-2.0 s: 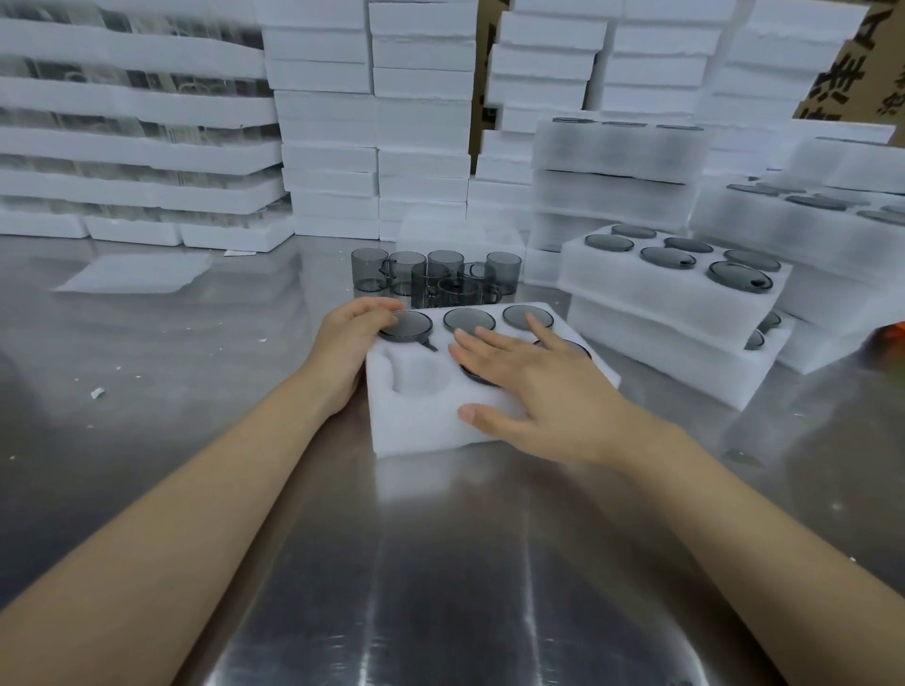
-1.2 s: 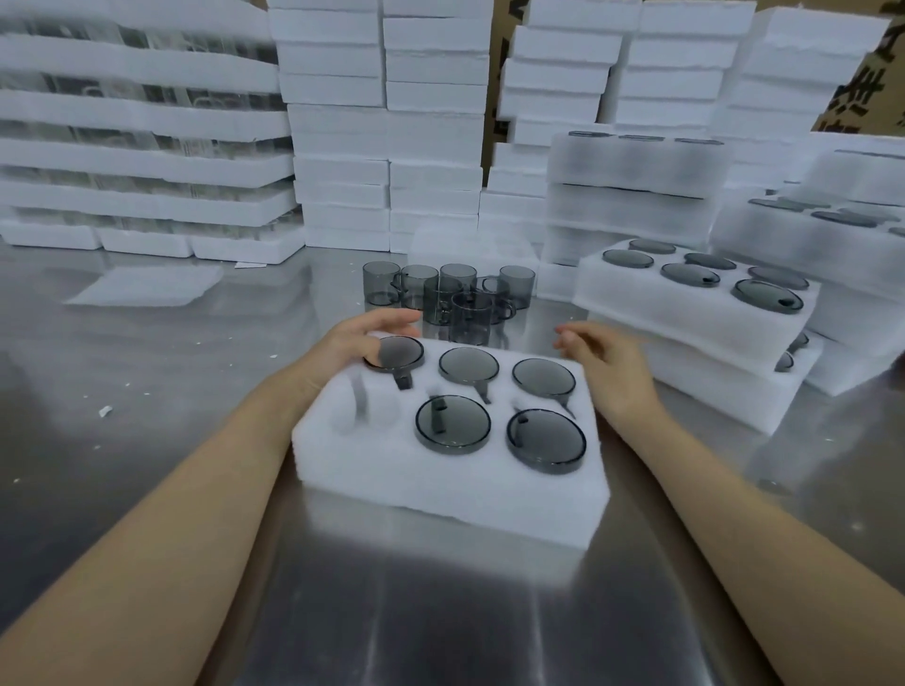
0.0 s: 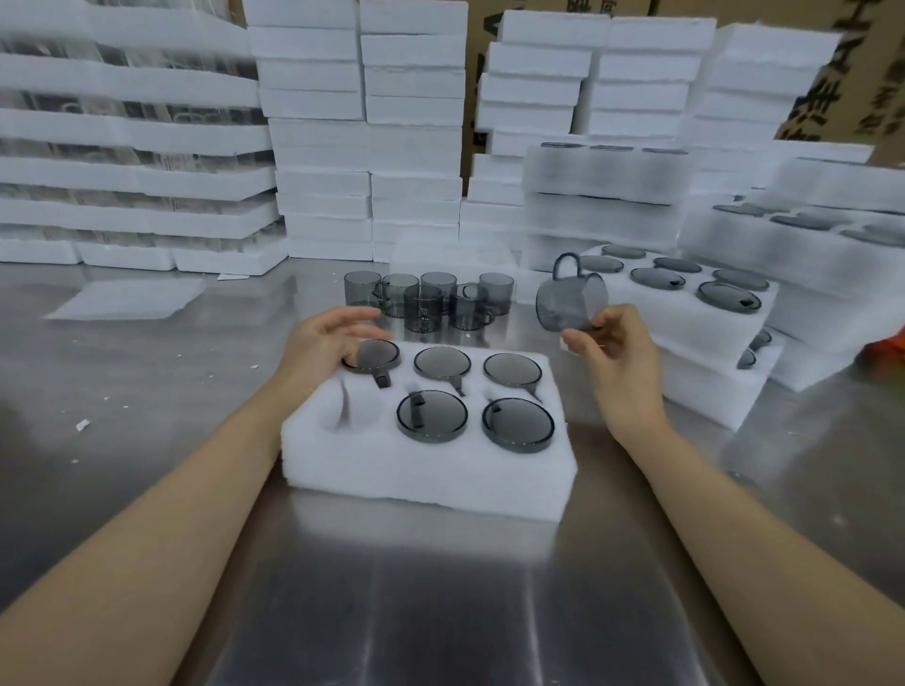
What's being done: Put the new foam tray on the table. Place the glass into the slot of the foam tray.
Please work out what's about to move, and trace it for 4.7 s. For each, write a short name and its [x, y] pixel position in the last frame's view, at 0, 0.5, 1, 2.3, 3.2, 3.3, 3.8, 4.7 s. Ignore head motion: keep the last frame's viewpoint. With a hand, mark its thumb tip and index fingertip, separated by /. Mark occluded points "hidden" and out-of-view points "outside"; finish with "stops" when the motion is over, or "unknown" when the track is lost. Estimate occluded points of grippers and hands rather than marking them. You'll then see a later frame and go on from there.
white foam tray with glasses: [428, 424] [462, 391] [484, 380] [495, 372] [484, 378] [481, 378] [568, 162] [685, 250]
smoky glass mug: [570, 301] [487, 307] [438, 351] [425, 365] [440, 378] [439, 376] [537, 157] hidden
left hand: [345, 358]/[378, 321] [398, 345]/[386, 302] [383, 341]/[379, 319] [402, 329]/[409, 324] [390, 328]/[382, 300] [376, 326]/[373, 298] [342, 316]/[364, 304] [372, 319]/[396, 312]
right hand: [566, 330]/[595, 326] [506, 348]/[504, 334] [451, 380]/[460, 362] [435, 368]/[449, 371] [485, 433]/[477, 356] [495, 430]/[498, 356] [575, 251]/[610, 178] [658, 230]/[653, 223]

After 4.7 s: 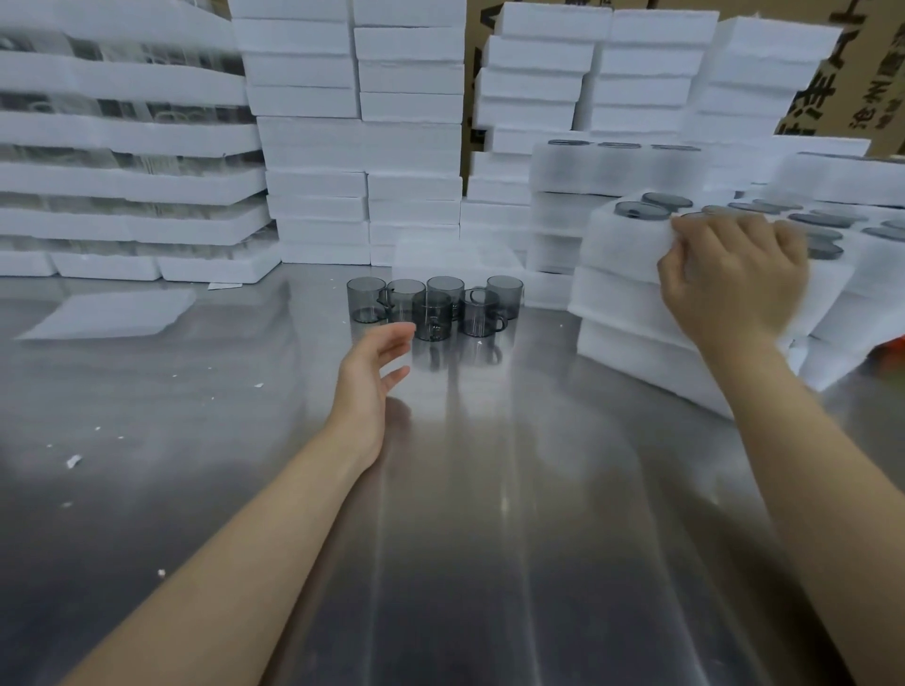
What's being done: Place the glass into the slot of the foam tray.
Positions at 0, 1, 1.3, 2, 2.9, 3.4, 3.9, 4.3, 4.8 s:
white six-slot foam tray: [455, 259] [443, 255] [417, 173] [438, 411] [440, 451] [436, 435] [510, 408] [498, 390] [501, 404]
smoky glass mug: [481, 314] [481, 314] [481, 314] [481, 314] [480, 315] [521, 313] [644, 224] [607, 226] [564, 256]
left hand: [389, 333]/[415, 325] [412, 369]/[435, 367] [384, 355]/[404, 337] [334, 338]/[323, 323] [349, 375]/[388, 324] [340, 372]/[376, 321] [390, 381]/[388, 329] [388, 373]/[396, 330] [395, 369]/[399, 322]
right hand: [693, 233]/[685, 225] [445, 258]/[469, 269] [445, 231]/[433, 233] [519, 388]/[489, 355] [481, 335]/[482, 296] [528, 335]/[538, 324] [624, 269]/[639, 261] [605, 270]/[611, 266] [561, 299]/[568, 293]

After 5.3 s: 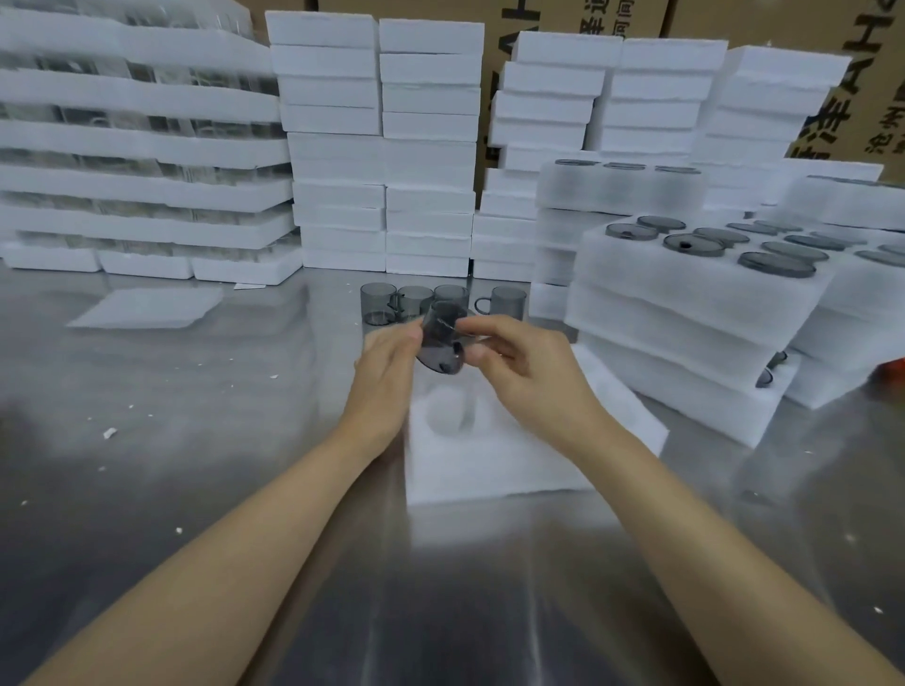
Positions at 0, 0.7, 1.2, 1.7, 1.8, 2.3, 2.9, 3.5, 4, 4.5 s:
smoky glass mug: [444, 338] [445, 357] [442, 367] [454, 361] stops
smoky glass mug: [437, 317] [437, 317] [437, 317] [445, 318] [448, 317] [394, 296] [493, 332] [540, 336] [520, 340] [523, 347]
left hand: [415, 327]/[442, 320] [433, 333]/[451, 340] [414, 340]/[437, 343] [444, 314]/[446, 313] [446, 324]/[453, 309] [389, 314]/[397, 319] [452, 336]/[466, 322] [402, 327]/[430, 332] [405, 328]/[435, 340] [393, 322]/[421, 336]
right hand: [473, 347]/[455, 325] [450, 387]/[430, 340] [431, 400]/[420, 357] [481, 359]/[472, 373] [480, 360]/[471, 375] [491, 359]/[469, 357] [479, 363]/[490, 290] [516, 324]/[545, 286] [522, 346]/[524, 344] [518, 349]/[501, 305]

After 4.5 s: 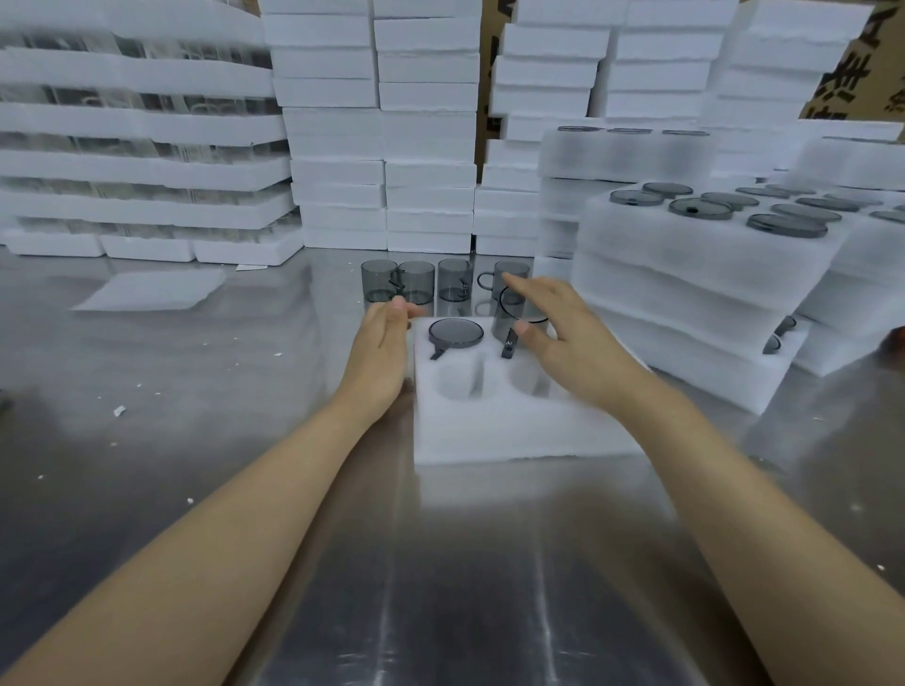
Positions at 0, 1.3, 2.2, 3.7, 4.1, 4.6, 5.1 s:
smoky glass mug: [525, 315] [513, 327] [506, 335] stops
smoky glass mug: [379, 280] [384, 281] [388, 236] [579, 302] [566, 322] [564, 335] [561, 331]
left hand: [393, 297]/[423, 311] [409, 289]/[392, 267] [425, 276]/[392, 219] [470, 348]/[446, 282] [469, 348]/[439, 280] [437, 304]/[433, 280] [403, 308]/[389, 286]
right hand: [520, 320]/[502, 276] [491, 342]/[489, 317] [572, 335]/[553, 322] [579, 312]/[583, 265] [564, 327]/[558, 307] [563, 332]/[544, 296] [546, 340]/[532, 314]

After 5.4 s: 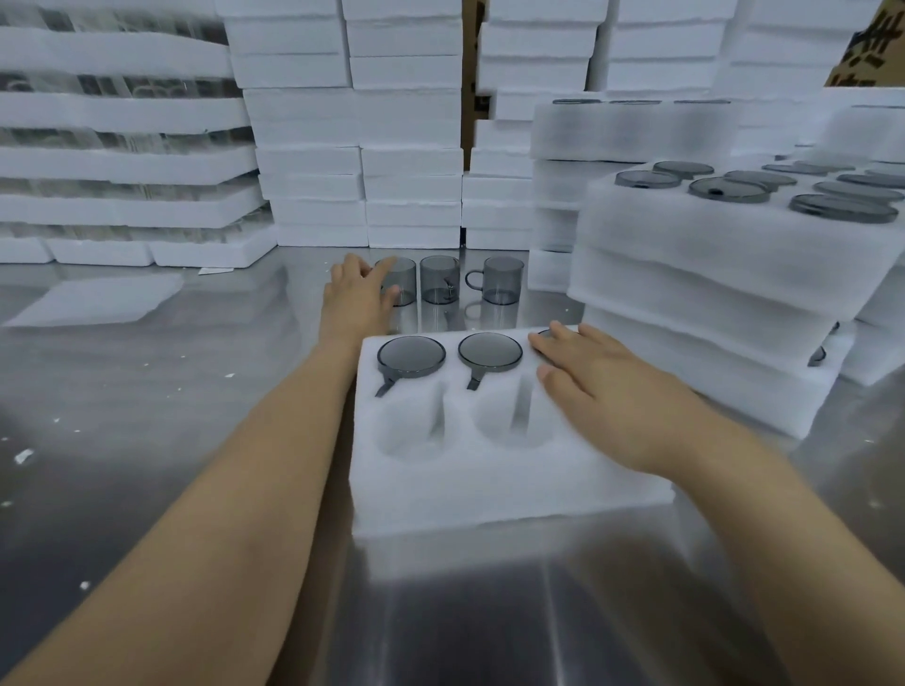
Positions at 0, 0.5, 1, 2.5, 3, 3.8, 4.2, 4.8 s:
smoky glass mug: [557, 344] [573, 361] stops
smoky glass mug: [397, 281] [333, 285] [384, 270] [396, 369] [331, 312] [388, 435] [401, 428] [411, 424]
left hand: [391, 284]/[387, 256] [332, 290]/[333, 285] [386, 301]/[406, 286] [434, 370]/[450, 287] [317, 273]/[358, 289] [441, 426]/[463, 348] [430, 449]/[403, 410] [414, 447]/[409, 409]
right hand: [543, 360]/[526, 325] [550, 358]/[552, 362] [515, 341]/[510, 249] [451, 387]/[451, 294] [493, 360]/[457, 321] [481, 371]/[440, 332] [480, 378]/[437, 343] [470, 394]/[432, 357]

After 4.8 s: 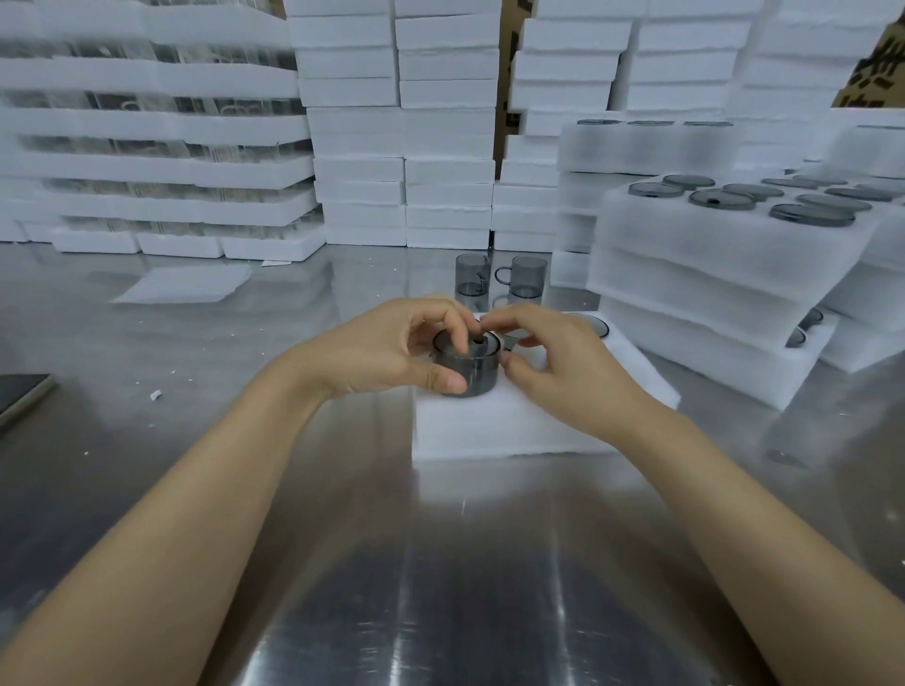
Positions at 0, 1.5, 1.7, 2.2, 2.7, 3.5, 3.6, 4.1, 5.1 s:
white six-slot foam tray: [530, 388] [436, 368] [430, 369] [443, 371] [433, 372] [483, 375] stops
smoky glass mug: [467, 362] [420, 360] stops
smoky glass mug: [527, 276] [527, 276] [527, 276] [522, 272] [550, 290] [497, 315] [489, 305] [490, 308] [488, 337]
left hand: [462, 389]/[460, 359] [343, 296]/[349, 279] [352, 293]/[374, 290] [366, 308]/[382, 284] [356, 323]/[375, 289] [449, 320]/[458, 292] [444, 307]/[457, 282] [438, 302]/[453, 284] [450, 334]/[475, 284]
right hand: [505, 354]/[476, 324] [568, 333]/[547, 330] [554, 327]/[539, 317] [524, 287]/[531, 271] [548, 315]/[554, 306] [482, 350]/[491, 278] [474, 340]/[494, 270] [520, 295]/[513, 297] [502, 332]/[483, 323]

